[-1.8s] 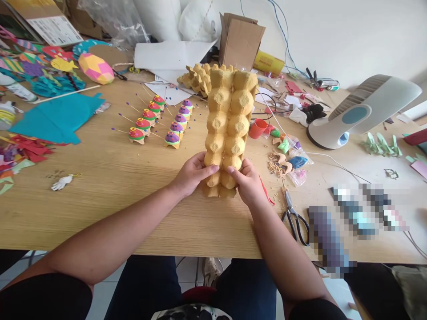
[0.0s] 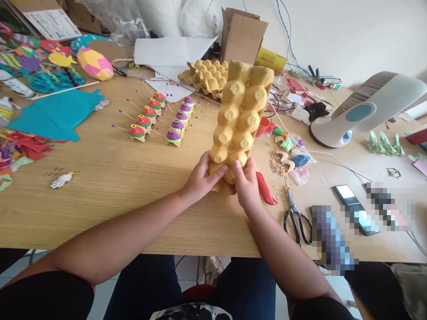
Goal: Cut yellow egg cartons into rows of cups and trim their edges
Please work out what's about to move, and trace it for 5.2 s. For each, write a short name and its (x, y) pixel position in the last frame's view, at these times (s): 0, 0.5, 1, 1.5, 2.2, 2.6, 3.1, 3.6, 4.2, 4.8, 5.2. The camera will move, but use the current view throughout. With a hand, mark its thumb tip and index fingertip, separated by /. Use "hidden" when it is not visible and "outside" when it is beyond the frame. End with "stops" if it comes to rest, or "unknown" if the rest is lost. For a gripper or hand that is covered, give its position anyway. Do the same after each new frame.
yellow two-row egg carton strip: (239, 124) (241, 116) (239, 115) (239, 115) (237, 119) (233, 109) (237, 108) (231, 114) (225, 107) (194, 92) (183, 85)
black-handled scissors: (295, 215) (295, 215) (295, 215) (295, 215) (295, 215) (295, 215) (295, 215) (295, 215) (294, 211) (236, 197) (238, 192)
left hand: (227, 167)/(222, 155) (226, 166)/(220, 157) (223, 162)/(222, 157) (222, 163)/(221, 158) (221, 161)/(222, 156) (217, 160)/(218, 152) (222, 163)/(219, 150) (220, 160)/(218, 150) (217, 159)/(214, 147) (205, 146)/(200, 135) (205, 148)/(199, 132)
right hand: (234, 159)/(238, 158) (230, 162)/(238, 160) (232, 160)/(237, 160) (232, 160)/(237, 158) (235, 159)/(236, 158) (226, 167)/(234, 154) (247, 156)/(250, 146) (298, 222)/(303, 213) (288, 228)/(281, 207) (223, 199)/(229, 192) (225, 192)/(234, 194)

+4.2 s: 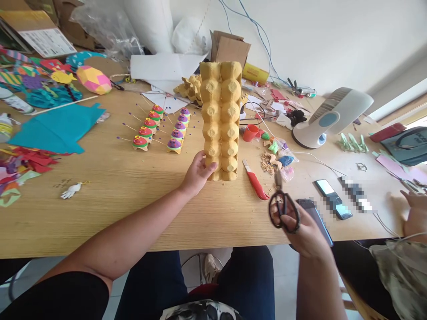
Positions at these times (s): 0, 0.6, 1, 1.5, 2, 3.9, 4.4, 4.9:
yellow two-row egg carton strip: (221, 120) (195, 108) (187, 104) (197, 109) (193, 108) (235, 192) (239, 172) (243, 151)
black-handled scissors: (282, 201) (234, 195) (235, 191) (234, 189) (236, 188) (257, 177) (266, 172) (271, 168)
left hand: (217, 163)/(212, 152) (205, 152)/(200, 143) (207, 154)/(199, 140) (213, 162)/(208, 145) (215, 162)/(208, 151) (218, 169)/(213, 159) (211, 161)/(206, 144) (226, 179)/(230, 163)
right hand: (278, 215)/(271, 199) (223, 197)/(228, 191) (225, 191)/(232, 192) (224, 190)/(228, 188) (227, 186)/(231, 187) (252, 180)/(244, 175) (257, 172)/(251, 164) (264, 163)/(263, 159)

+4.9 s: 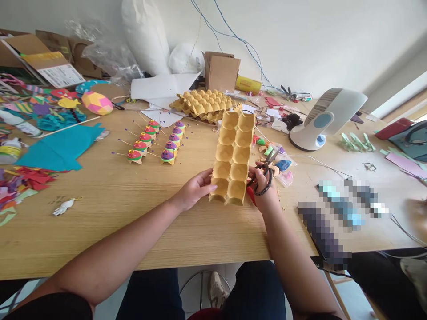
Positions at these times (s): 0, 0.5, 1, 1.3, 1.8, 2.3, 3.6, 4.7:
yellow two-row egg carton strip: (234, 157) (197, 137) (197, 138) (198, 141) (199, 141) hidden (198, 146) (203, 152)
black-handled scissors: (264, 173) (236, 197) (232, 199) (229, 199) (228, 197) (228, 196) (228, 198) (227, 199)
left hand: (217, 187)/(221, 170) (201, 164)/(201, 158) (198, 162)/(199, 159) (198, 164)/(201, 159) (200, 164)/(201, 156) unknown
right hand: (255, 168)/(256, 164) (227, 200)/(230, 192) (224, 201)/(226, 193) (219, 201)/(222, 192) (218, 200)/(222, 191) (218, 198)/(222, 192) (217, 200)/(220, 196) (215, 201)/(222, 193)

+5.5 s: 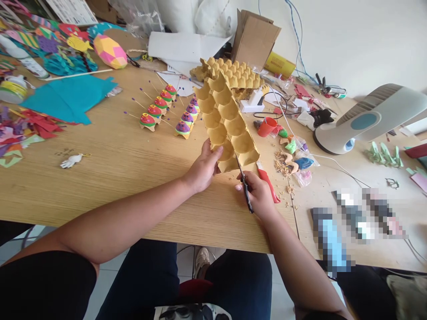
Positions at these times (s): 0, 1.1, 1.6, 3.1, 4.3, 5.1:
yellow two-row egg carton strip: (225, 124) (210, 79) (241, 76) (239, 82) (257, 149) (257, 137)
black-handled scissors: (245, 185) (245, 186) (249, 187) (248, 186) (273, 183) (267, 187)
left hand: (224, 144)/(222, 135) (226, 148)/(214, 122) (231, 155)/(222, 131) (227, 156)/(220, 128) (239, 178)/(243, 160) (241, 185)/(247, 175)
right hand: (232, 185)/(237, 181) (232, 185)/(236, 180) (240, 181)/(236, 183) (239, 181)/(238, 187) (257, 174)/(253, 156) (244, 183)/(240, 168)

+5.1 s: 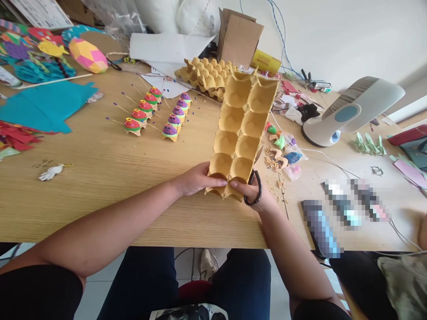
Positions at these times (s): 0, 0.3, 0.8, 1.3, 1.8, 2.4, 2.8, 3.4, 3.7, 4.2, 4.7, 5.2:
yellow two-row egg carton strip: (242, 135) (242, 135) (246, 126) (246, 123) (245, 119) (237, 141) (236, 143) (239, 138) (239, 137) (238, 136) (218, 125) (227, 137)
black-handled scissors: (254, 183) (253, 184) (252, 186) (250, 186) (249, 186) (254, 180) (256, 181) (254, 180) (254, 179) (252, 179) (257, 172) (245, 179)
left hand: (229, 183)/(236, 173) (228, 184)/(234, 176) (229, 182)/(230, 176) (228, 180)/(229, 173) (227, 179)/(227, 172) (227, 173)/(234, 161) (228, 176)/(232, 159) (230, 176)/(230, 161) (230, 176)/(229, 162) (230, 176)/(227, 163) (220, 159)/(218, 146) (218, 160)/(224, 146)
right hand: (231, 181)/(228, 166) (229, 183)/(227, 165) (228, 180)/(231, 165) (229, 177)/(236, 164) (228, 178)/(237, 162) (236, 176)/(228, 159) (238, 176)/(228, 163) (233, 177)/(235, 156) (232, 176)/(236, 163) (231, 177)/(236, 166) (243, 168)/(249, 160) (242, 178)/(246, 168)

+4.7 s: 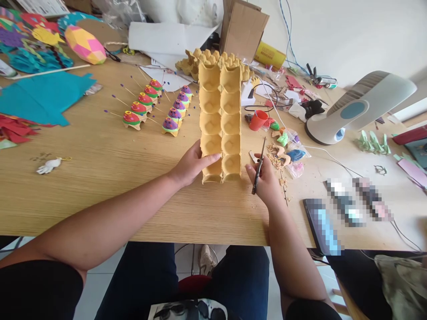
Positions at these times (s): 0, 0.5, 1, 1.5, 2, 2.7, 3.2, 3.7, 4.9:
yellow two-row egg carton strip: (221, 120) (230, 133) (242, 141) (239, 150) (238, 152) (237, 154) (237, 154) (235, 156) (232, 175)
black-handled scissors: (259, 169) (246, 176) (265, 174) stops
left hand: (222, 155)/(220, 142) (220, 156)/(226, 142) (227, 174)/(234, 157) (229, 169)/(239, 168) (231, 171)/(237, 170) (233, 170)/(228, 178) (232, 170)/(231, 174) (232, 170)/(234, 173) (230, 183)/(240, 165)
right hand: (245, 165)/(252, 157) (244, 175)/(248, 165) (262, 155)/(239, 152) (236, 171)/(229, 167) (234, 172)/(227, 169) (233, 169)/(228, 168) (233, 169)/(230, 170) (234, 170)/(229, 170) (233, 180)/(231, 166)

